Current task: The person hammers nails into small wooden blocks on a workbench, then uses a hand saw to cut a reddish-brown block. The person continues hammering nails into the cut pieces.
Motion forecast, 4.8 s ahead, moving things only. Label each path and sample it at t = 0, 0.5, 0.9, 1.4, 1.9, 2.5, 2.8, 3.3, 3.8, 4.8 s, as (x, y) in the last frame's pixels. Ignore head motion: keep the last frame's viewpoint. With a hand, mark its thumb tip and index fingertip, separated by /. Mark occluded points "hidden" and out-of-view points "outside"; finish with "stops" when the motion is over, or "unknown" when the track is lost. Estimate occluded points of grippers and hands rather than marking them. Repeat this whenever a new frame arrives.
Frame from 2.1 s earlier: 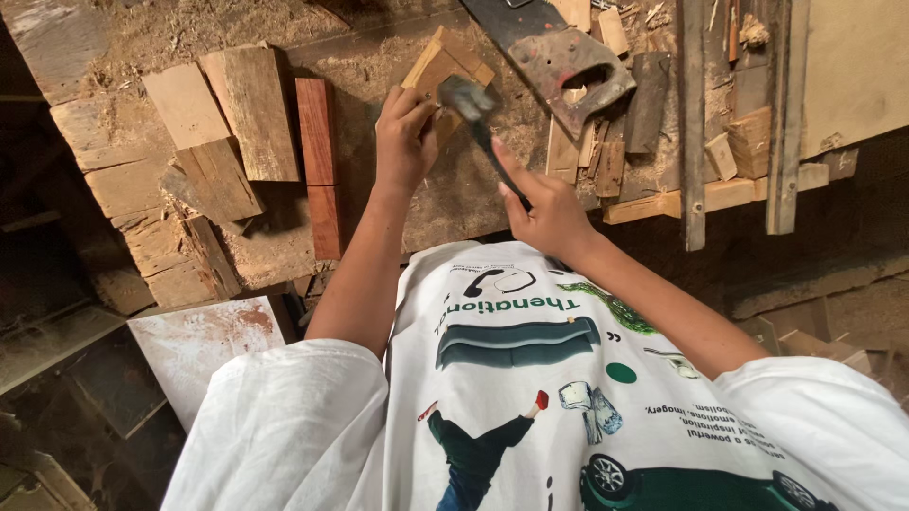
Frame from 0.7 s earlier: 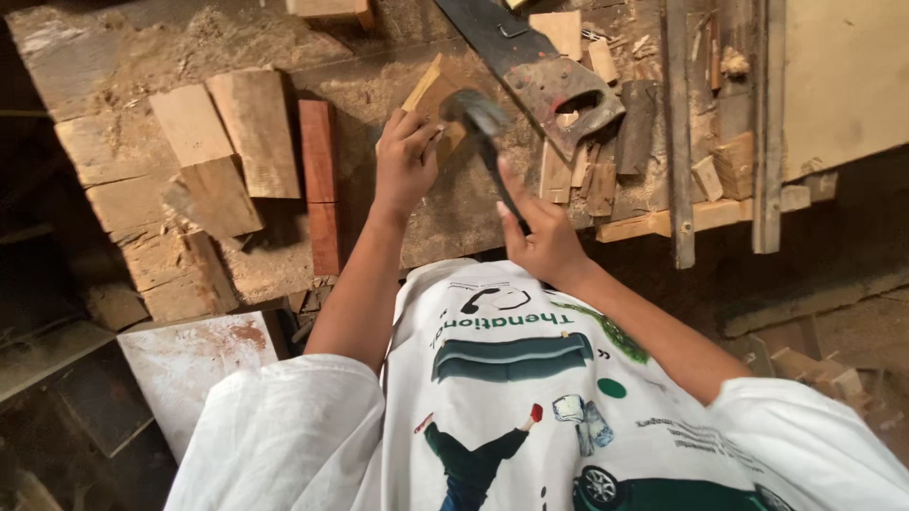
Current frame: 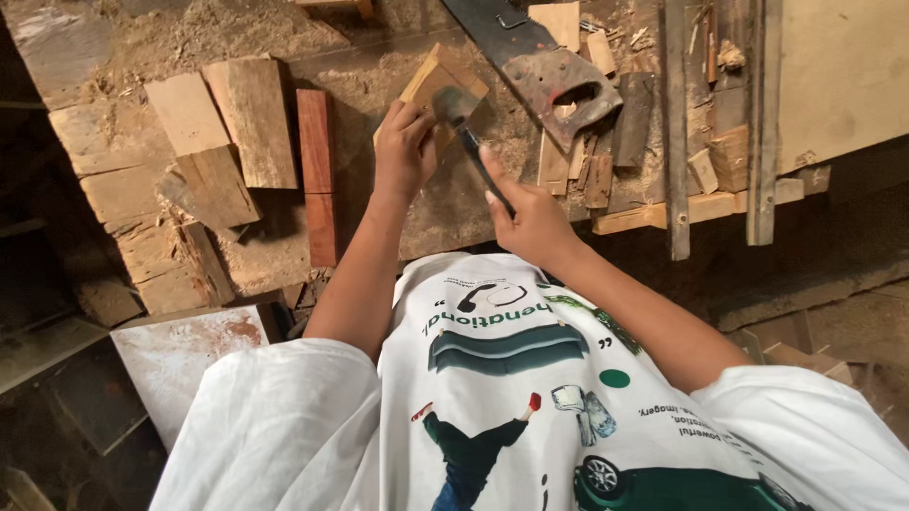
claw hammer with black handle: (476, 152) (505, 142) (506, 149) (504, 140) (491, 136) (500, 148) (496, 157) (559, 148) (522, 178) (647, 166)
tan wooden block with tapered end: (438, 97) (435, 100) (435, 105) (446, 90) (449, 81) (446, 89) (419, 61) (434, 62) (433, 98) (455, 107)
left hand: (431, 131)/(434, 123) (432, 128)/(432, 123) (444, 151)/(388, 106) (461, 137)/(396, 97) (460, 129)/(393, 77) (453, 139)/(388, 85) (450, 105)/(380, 44) (475, 104)/(411, 65) (480, 155)/(403, 102) (610, 50)/(619, 35)
right hand: (491, 209)/(487, 156) (503, 181)/(514, 125) (506, 192)/(525, 137) (497, 188)/(501, 184) (486, 172)/(507, 194) (495, 193)/(505, 207) (496, 182)/(506, 200) (551, 178)/(555, 199) (517, 200)/(523, 224) (642, 181)/(626, 207)

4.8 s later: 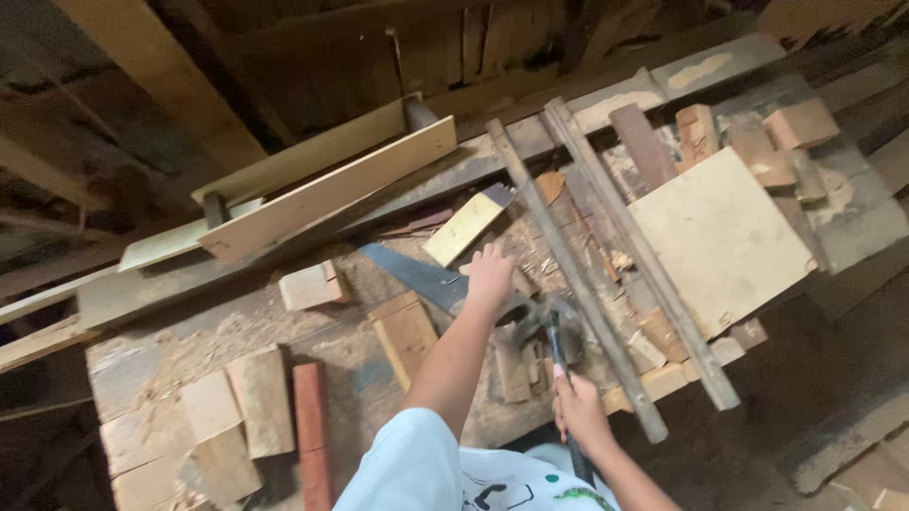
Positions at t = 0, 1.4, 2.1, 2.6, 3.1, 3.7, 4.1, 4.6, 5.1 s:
claw hammer with black handle: (558, 358) (523, 356) (533, 358) (534, 357) (500, 359) (476, 348) stops
small metal nail: hidden (409, 369) hidden hidden hidden (414, 349) stops
left hand: (506, 279)/(509, 269) (407, 370)/(401, 361) (405, 346)/(409, 335) (408, 345)/(409, 338) (413, 345)/(404, 349) (419, 347)/(410, 345) stops
right hand: (558, 372)/(556, 396) (528, 366)/(539, 387) (537, 370)/(549, 392) (536, 371)/(551, 391) (494, 376)/(520, 386) (477, 361)/(502, 376) (466, 362)/(492, 377) stops

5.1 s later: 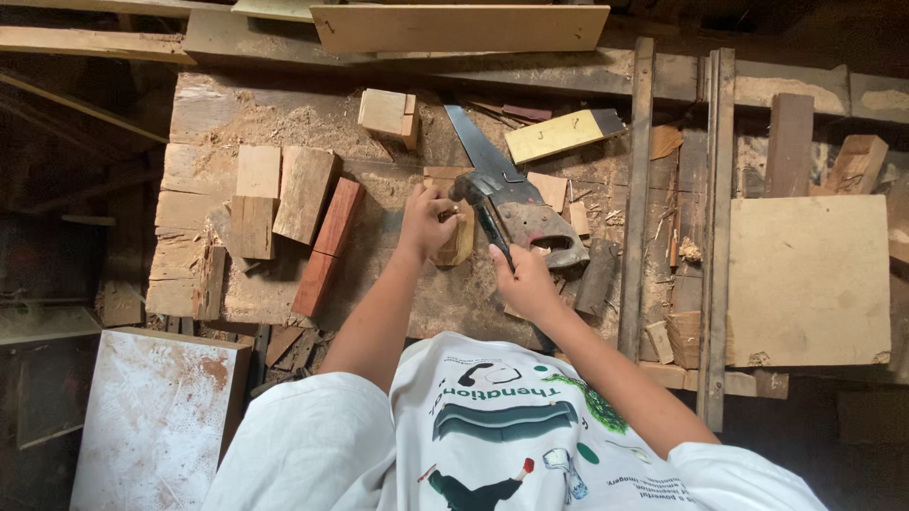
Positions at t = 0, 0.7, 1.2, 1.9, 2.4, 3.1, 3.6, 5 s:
claw hammer with black handle: (500, 236) (495, 227) (499, 234) (502, 228) (496, 237) (499, 230) (485, 245) (483, 276)
left hand: (458, 218)/(452, 209) (475, 246)/(419, 204) (475, 247)/(418, 205) (469, 258)/(423, 202) (471, 259)/(423, 200) (466, 260)/(426, 199) (469, 262)/(426, 201) (461, 273)/(416, 229)
right hand: (491, 247)/(503, 268) (493, 248)/(508, 266) (490, 248)/(503, 262) (496, 243)/(511, 253) (490, 255)/(509, 268) (489, 247)/(510, 267) (480, 259)/(502, 276) (500, 289)/(513, 279)

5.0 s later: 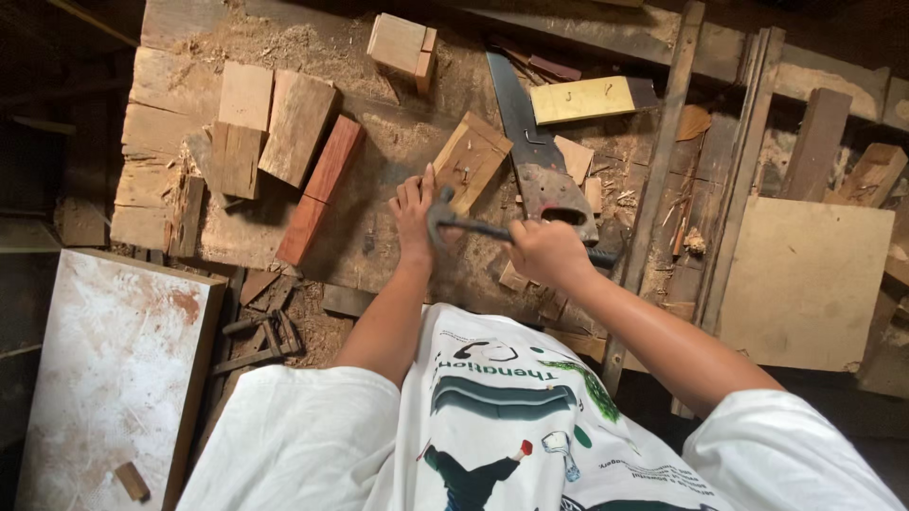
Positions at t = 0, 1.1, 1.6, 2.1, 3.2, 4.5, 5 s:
claw hammer with black handle: (494, 231) (504, 232) (501, 223) (534, 181) (547, 205) (495, 239) (561, 204)
right hand: (510, 247)/(526, 238) (524, 241)/(538, 245) (507, 239)/(516, 234) (525, 200)/(525, 221) (546, 192)/(538, 220) (513, 249)/(527, 244) (557, 192)/(553, 220)

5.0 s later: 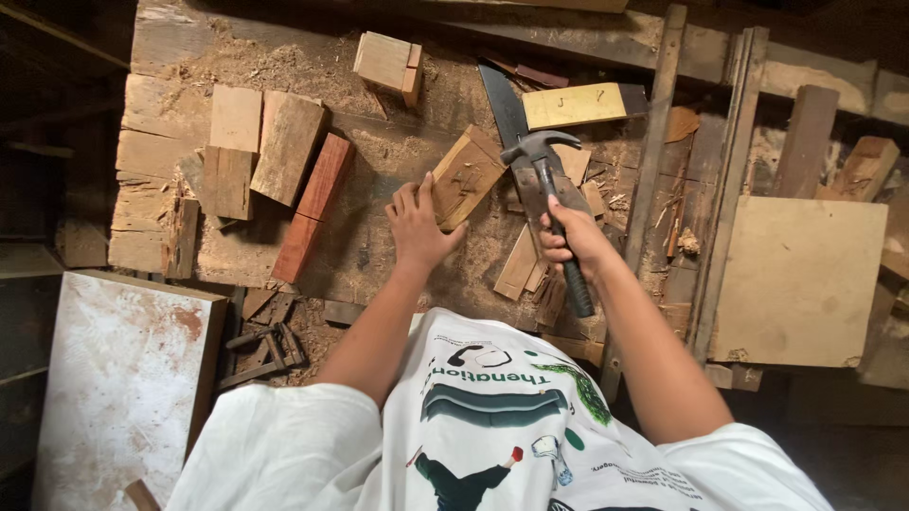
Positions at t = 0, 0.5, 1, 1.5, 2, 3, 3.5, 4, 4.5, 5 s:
claw hammer with black handle: (554, 207) (534, 224) (545, 222) (497, 230) (545, 216) (513, 220) (511, 223) stops
tan wooden block with tapered end: (464, 176) (465, 184) (469, 178) (467, 179) (465, 180) (457, 181) (448, 174) (445, 177) (443, 177) (451, 185)
left hand: (462, 227)/(425, 176) (455, 226)/(437, 165) (462, 218)/(424, 160) (459, 217)/(421, 158) (460, 217)/(421, 160) (456, 219)/(418, 164) (447, 186)/(444, 182) (444, 193)/(437, 191) (443, 197)/(437, 191) (456, 225)/(411, 169)
right hand: (550, 195)/(547, 223) (540, 212)/(533, 239) (545, 218)/(531, 245) (504, 230)/(504, 260) (543, 214)/(532, 239) (511, 214)/(509, 243) (509, 217)/(508, 245) (501, 221)/(497, 249) (509, 225)/(505, 251) (511, 221)/(510, 249)

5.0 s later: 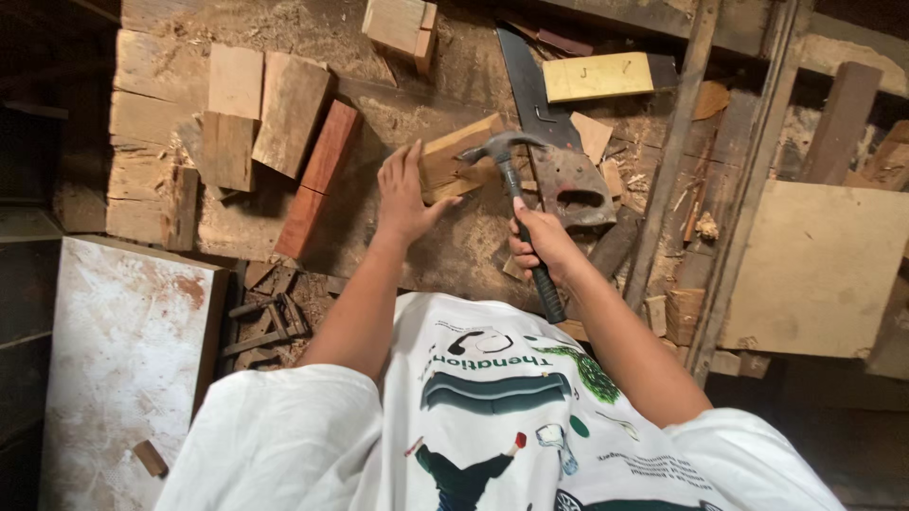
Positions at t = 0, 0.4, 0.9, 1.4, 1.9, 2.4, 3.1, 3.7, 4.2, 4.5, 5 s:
claw hammer with black handle: (518, 207) (509, 207) (506, 187) (506, 185) (502, 175) (501, 182) (465, 222) (474, 259) (505, 226) (493, 231) (513, 207)
left hand: (461, 202)/(415, 140) (460, 202)/(415, 141) (456, 205)/(415, 144) (457, 203)/(416, 145) (455, 205)/(415, 147) (454, 206)/(414, 147) (455, 242)/(423, 225) (434, 185)/(480, 124) (432, 184)/(479, 126) (431, 183)/(478, 125) (441, 180)/(478, 127)
right hand: (520, 199)/(517, 230) (511, 212)/(519, 238) (504, 200)/(522, 227) (506, 198)/(524, 227) (499, 196)/(513, 221) (499, 204)/(517, 223) (471, 246)/(490, 243) (470, 271)/(494, 272) (503, 238)/(531, 234) (500, 235)/(525, 235) (506, 233)/(534, 235)

